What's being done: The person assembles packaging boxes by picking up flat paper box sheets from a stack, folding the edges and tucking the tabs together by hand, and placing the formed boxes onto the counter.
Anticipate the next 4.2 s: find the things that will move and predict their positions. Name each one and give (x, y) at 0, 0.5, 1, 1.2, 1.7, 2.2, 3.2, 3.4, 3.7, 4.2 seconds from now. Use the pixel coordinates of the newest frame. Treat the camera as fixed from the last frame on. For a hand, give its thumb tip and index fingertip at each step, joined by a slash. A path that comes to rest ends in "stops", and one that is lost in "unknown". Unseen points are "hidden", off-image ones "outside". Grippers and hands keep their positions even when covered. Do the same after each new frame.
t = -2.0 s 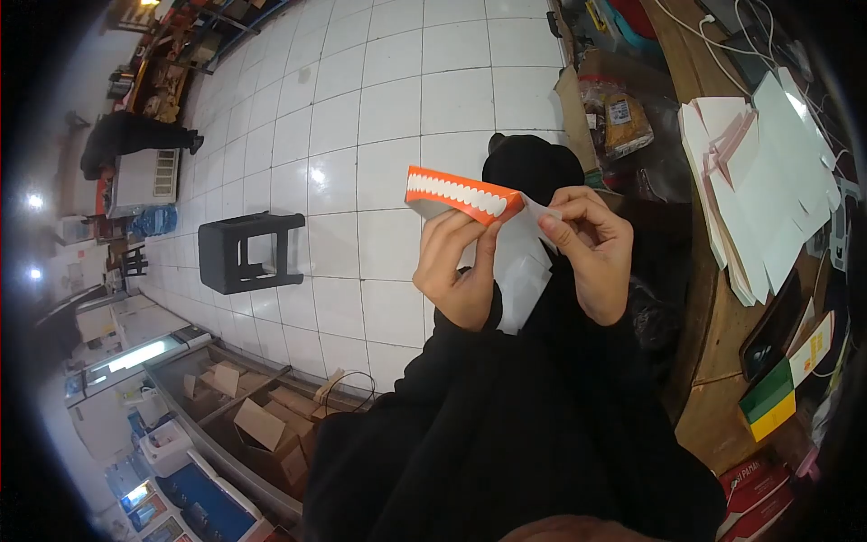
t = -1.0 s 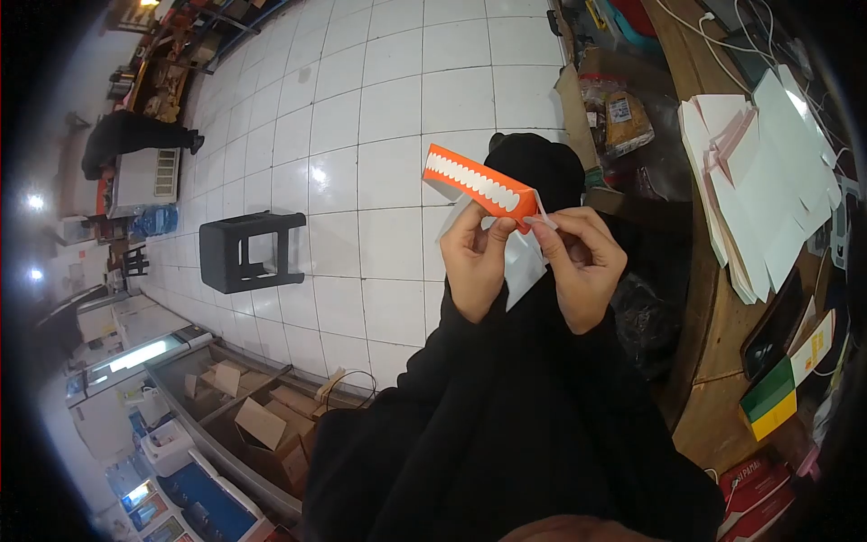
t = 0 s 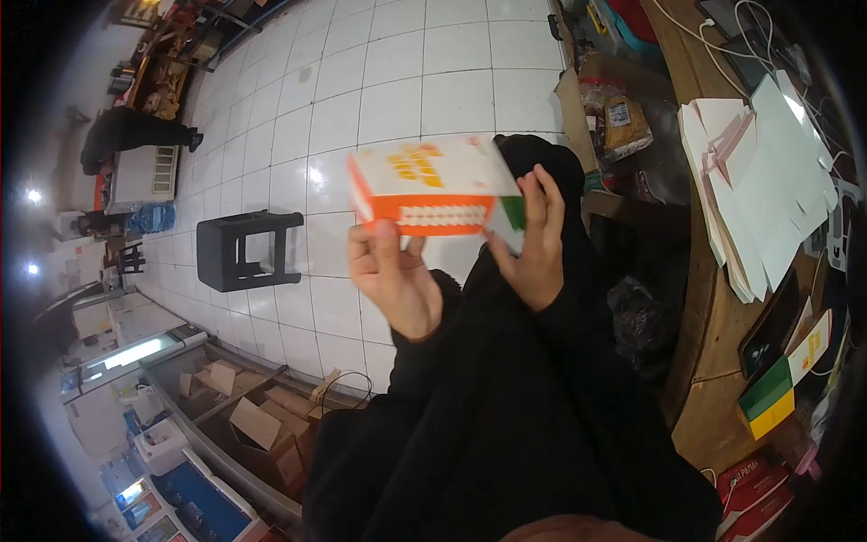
orange, green and yellow printed paper food box: (436, 187) (418, 220) (455, 223) (453, 221) (451, 252) (531, 214) (502, 223) (511, 241) (502, 221) (484, 199)
left hand: (379, 224)/(381, 229) (460, 219)/(432, 195) (513, 220)/(488, 202) (504, 219)/(483, 201) (467, 261)/(457, 216) (553, 280)/(547, 241) (524, 227)/(520, 217) (523, 226)/(521, 216) (529, 219)/(526, 217) (533, 229)/(535, 225)
right hand: (495, 228)/(509, 179) (516, 230)/(506, 208) (546, 214)/(551, 199) (540, 231)/(541, 218) (528, 238)/(525, 224) (546, 221)/(545, 207) (571, 210)/(573, 204) (572, 215)/(574, 208) (571, 216)/(574, 206) (559, 228)/(560, 222)

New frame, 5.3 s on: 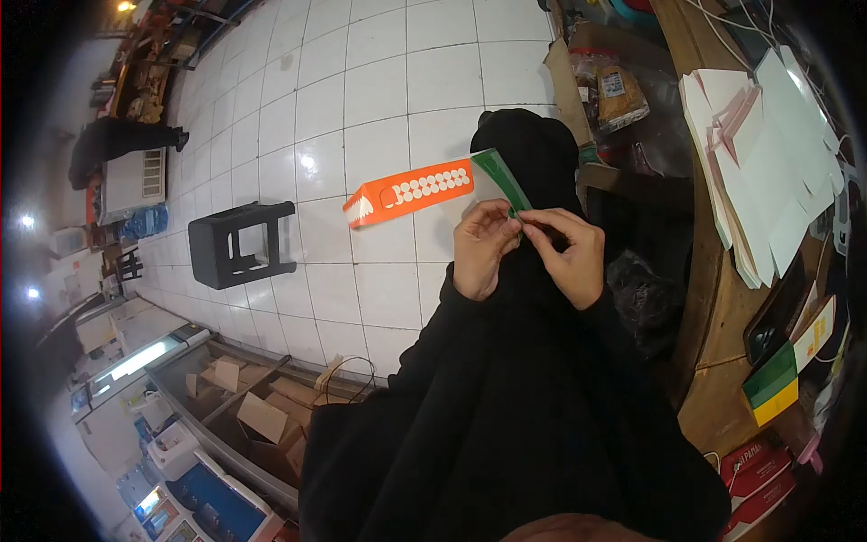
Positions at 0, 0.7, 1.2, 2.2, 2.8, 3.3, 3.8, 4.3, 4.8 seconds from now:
orange, green and yellow printed paper food box: (447, 187) (471, 164) (534, 287) (575, 282) (788, 369) (777, 361) (779, 348) (783, 369) (783, 369)
left hand: (518, 221)/(510, 206) (517, 230)/(517, 216) (493, 213)/(503, 205) (460, 269)/(474, 211) (587, 209)/(599, 154) (561, 184)/(581, 170) (546, 199)/(568, 189) (499, 194)/(519, 184) (430, 200)/(449, 187)
right hand: (532, 228)/(528, 213) (535, 235)/(573, 166) (571, 239)/(567, 193) (588, 416)/(548, 281) (774, 378)/(808, 382) (756, 379)/(794, 359) (777, 330)/(798, 320) (767, 290)/(796, 259) (751, 213)/(752, 179)

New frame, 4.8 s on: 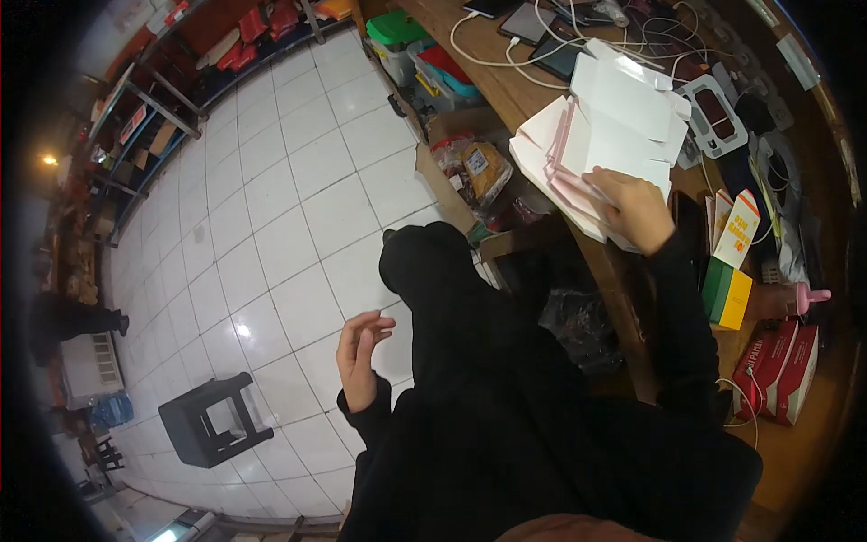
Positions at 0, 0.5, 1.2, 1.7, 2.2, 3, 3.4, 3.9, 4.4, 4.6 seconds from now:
orange, green and yellow printed paper food box: (623, 135) (476, 284) (425, 354) (353, 326) (380, 322) (376, 356) (347, 347) (371, 295) (367, 347) (362, 338)
left hand: (366, 328)/(376, 313) (483, 365)/(497, 368) (422, 355)/(411, 339) (351, 352)/(349, 357) (406, 335)/(398, 329) (424, 355)/(398, 339) (416, 347)/(389, 331) (420, 332)/(415, 330) (409, 330)/(395, 320) (402, 333)/(385, 321)
right hand: (607, 203)/(595, 179) (563, 354)/(542, 349) (411, 329)/(411, 322) (412, 364)/(386, 346) (421, 331)/(421, 314) (431, 359)/(421, 350) (427, 338)/(392, 312) (446, 275)/(447, 270) (433, 317)/(428, 309) (432, 323)/(427, 315)

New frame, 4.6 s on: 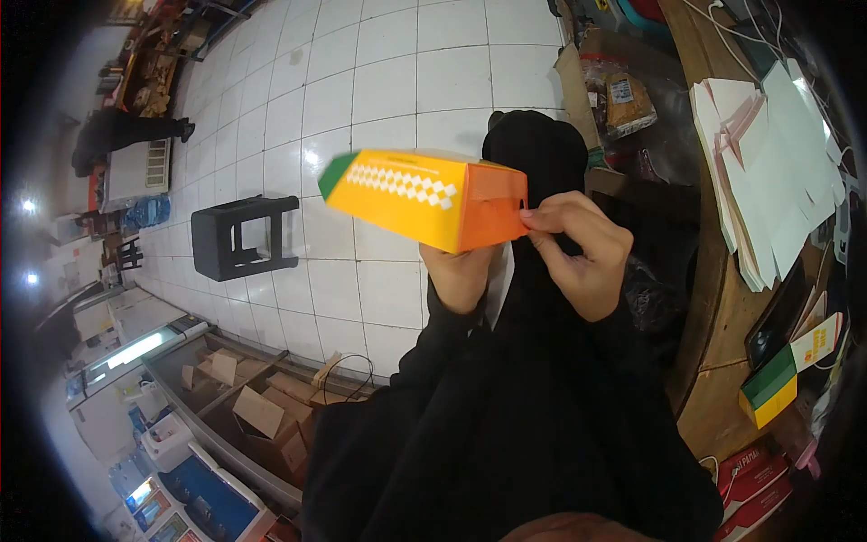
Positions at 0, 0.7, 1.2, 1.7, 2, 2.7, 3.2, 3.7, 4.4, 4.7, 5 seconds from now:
orange, green and yellow printed paper food box: (436, 203) (452, 151) (464, 137) (531, 154) (496, 146) (509, 156) (508, 165) (496, 164) (469, 179) (463, 192) (477, 173)
left hand: (484, 218)/(472, 196) (485, 212)/(474, 196) (453, 160)/(464, 138) (560, 257)/(577, 224) (540, 202)/(537, 205) (553, 223)/(546, 216) (555, 221)/(546, 218) (555, 230)/(551, 226) (542, 233)/(533, 222) (542, 235)/(535, 222) (524, 224)/(525, 202)
right hand: (531, 224)/(533, 212) (504, 248)/(494, 225) (510, 259)/(522, 174) (597, 179)/(591, 183) (587, 196)/(580, 190) (591, 219)/(593, 214) (581, 216)/(587, 207) (569, 226)/(575, 218) (560, 236)/(557, 225) (554, 241)/(550, 227) (532, 242)/(527, 210)

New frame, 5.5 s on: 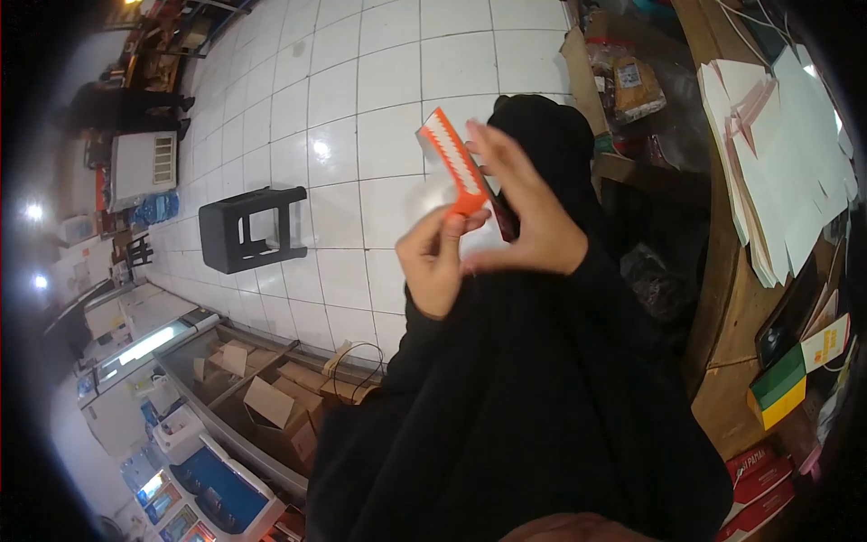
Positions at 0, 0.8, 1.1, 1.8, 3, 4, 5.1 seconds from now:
orange, green and yellow printed paper food box: (463, 190) (499, 229) (499, 220) (488, 187) (452, 173) (438, 207) (456, 226)
left hand: (462, 218)/(469, 207) (472, 201)/(475, 201) (470, 201)/(471, 196) (502, 206)/(490, 186) (495, 207)/(477, 194) (490, 190)/(461, 172) (478, 215)/(446, 179)
right hand: (467, 245)/(475, 126) (548, 210)/(533, 192) (539, 215)/(538, 202) (547, 211)/(551, 197) (488, 199)/(489, 181) (536, 182)/(533, 175) (551, 212)/(556, 207)

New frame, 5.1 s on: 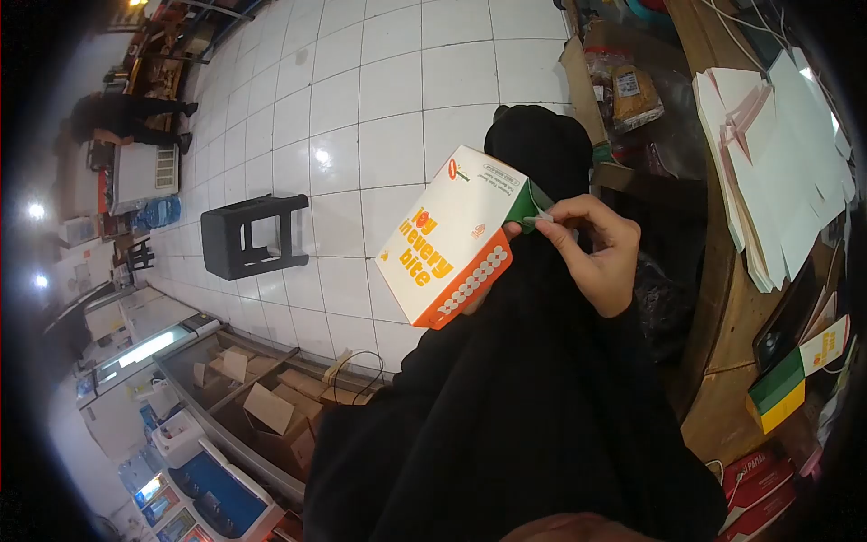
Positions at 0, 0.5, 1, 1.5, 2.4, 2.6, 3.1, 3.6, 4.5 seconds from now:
orange, green and yellow printed paper food box: (455, 236) (442, 253) (504, 180) (491, 234) (469, 175) (473, 179) (477, 177) (465, 200) (520, 190)
left hand: (477, 225)/(446, 189) (468, 233)/(451, 198) (546, 254)/(532, 202) (533, 223)/(524, 208) (525, 192)/(524, 191) (525, 194)/(523, 195) (531, 212)/(528, 219) (534, 229)/(531, 217) (545, 277)/(550, 251)
right hand: (548, 223)/(552, 217) (519, 233)/(516, 217) (550, 217)/(538, 161) (571, 195)/(571, 187) (559, 197)/(560, 187) (557, 195)/(560, 186) (563, 211)/(565, 209) (550, 225)/(554, 221) (555, 220)/(581, 155)

